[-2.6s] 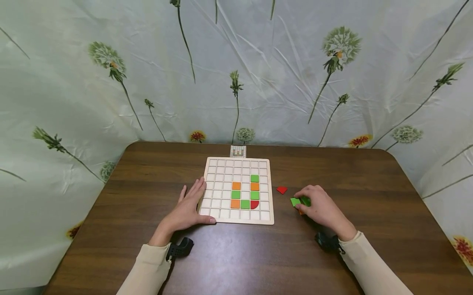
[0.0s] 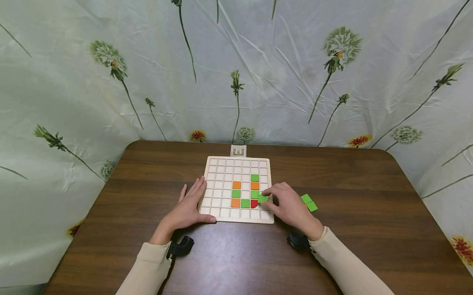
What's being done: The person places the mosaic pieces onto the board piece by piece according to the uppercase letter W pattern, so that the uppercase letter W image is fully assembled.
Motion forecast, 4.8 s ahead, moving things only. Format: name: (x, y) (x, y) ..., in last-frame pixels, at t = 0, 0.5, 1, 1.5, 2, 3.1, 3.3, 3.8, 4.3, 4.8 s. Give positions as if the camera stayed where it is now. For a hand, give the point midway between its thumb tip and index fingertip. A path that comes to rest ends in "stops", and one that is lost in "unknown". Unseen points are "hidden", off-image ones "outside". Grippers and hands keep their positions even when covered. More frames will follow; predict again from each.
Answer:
green square tile: (263, 198) (250, 200) (237, 200) (231, 201) (229, 202) stops
right hand: (260, 202) (248, 203) (234, 204) (228, 205) (225, 205) (223, 205) (225, 203) (241, 200) (263, 198) (286, 201)

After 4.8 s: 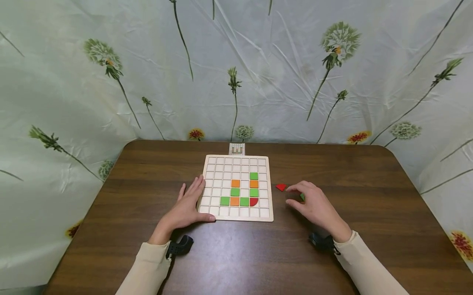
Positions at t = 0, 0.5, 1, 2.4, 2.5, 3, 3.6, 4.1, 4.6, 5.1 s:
red quarter-circle tile: (281, 187) (281, 187) (281, 187) (281, 187) (281, 187) (281, 187) (281, 187) (275, 186) (258, 188) (237, 193)
right hand: (285, 199) (297, 205) (298, 207) (290, 196) (288, 195) (282, 189) (280, 189) (273, 188) (255, 191) (234, 195)

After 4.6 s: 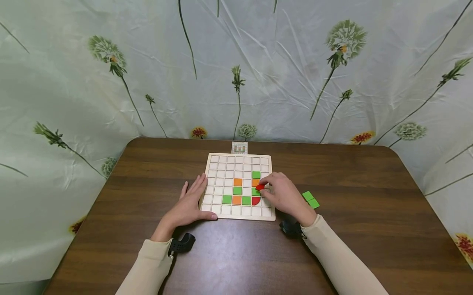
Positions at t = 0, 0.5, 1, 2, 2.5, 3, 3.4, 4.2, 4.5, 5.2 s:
red quarter-circle tile: (260, 187) (239, 192) (229, 195) (220, 199) stops
right hand: (258, 190) (237, 194) (227, 197) (216, 199) (215, 199) (214, 199) (213, 199) (219, 196) (233, 192) (272, 188)

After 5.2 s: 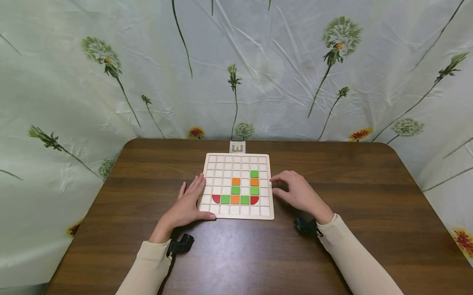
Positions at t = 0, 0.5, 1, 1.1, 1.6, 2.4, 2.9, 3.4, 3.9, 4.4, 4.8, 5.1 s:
green square tile: (306, 194) (306, 194) (306, 193) (306, 192) (304, 191) (302, 189) (291, 188) (275, 188) (259, 188) (244, 189) (233, 188) (227, 186)
right hand: (270, 187) (296, 190) (302, 194) (302, 193) (304, 191) (302, 191) (291, 190) (274, 191) (258, 191) (240, 191) (230, 189) (224, 189)

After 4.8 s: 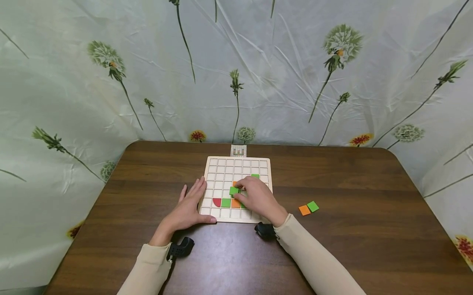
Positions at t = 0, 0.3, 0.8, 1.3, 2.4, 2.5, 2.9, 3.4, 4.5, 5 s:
green square tile: (234, 191) (228, 189) (222, 191) (221, 193) stops
right hand: (231, 193) (225, 192) (219, 193) (217, 194) (215, 194) (215, 194) (215, 194) (230, 190) (290, 197) (303, 205)

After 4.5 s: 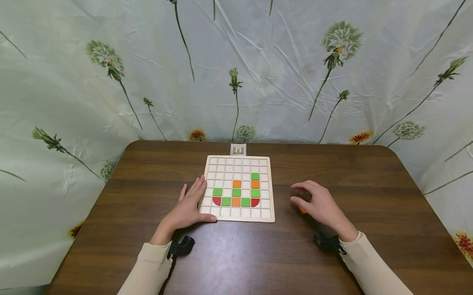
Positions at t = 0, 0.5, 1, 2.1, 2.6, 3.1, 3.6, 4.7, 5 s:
orange square tile: (304, 211) (304, 211) (304, 208) (298, 199) (287, 198) (273, 198) (262, 194) (236, 186) (230, 184)
right hand: (290, 195) (302, 203) (304, 209) (300, 202) (288, 201) (274, 201) (263, 197) (235, 188) (228, 186)

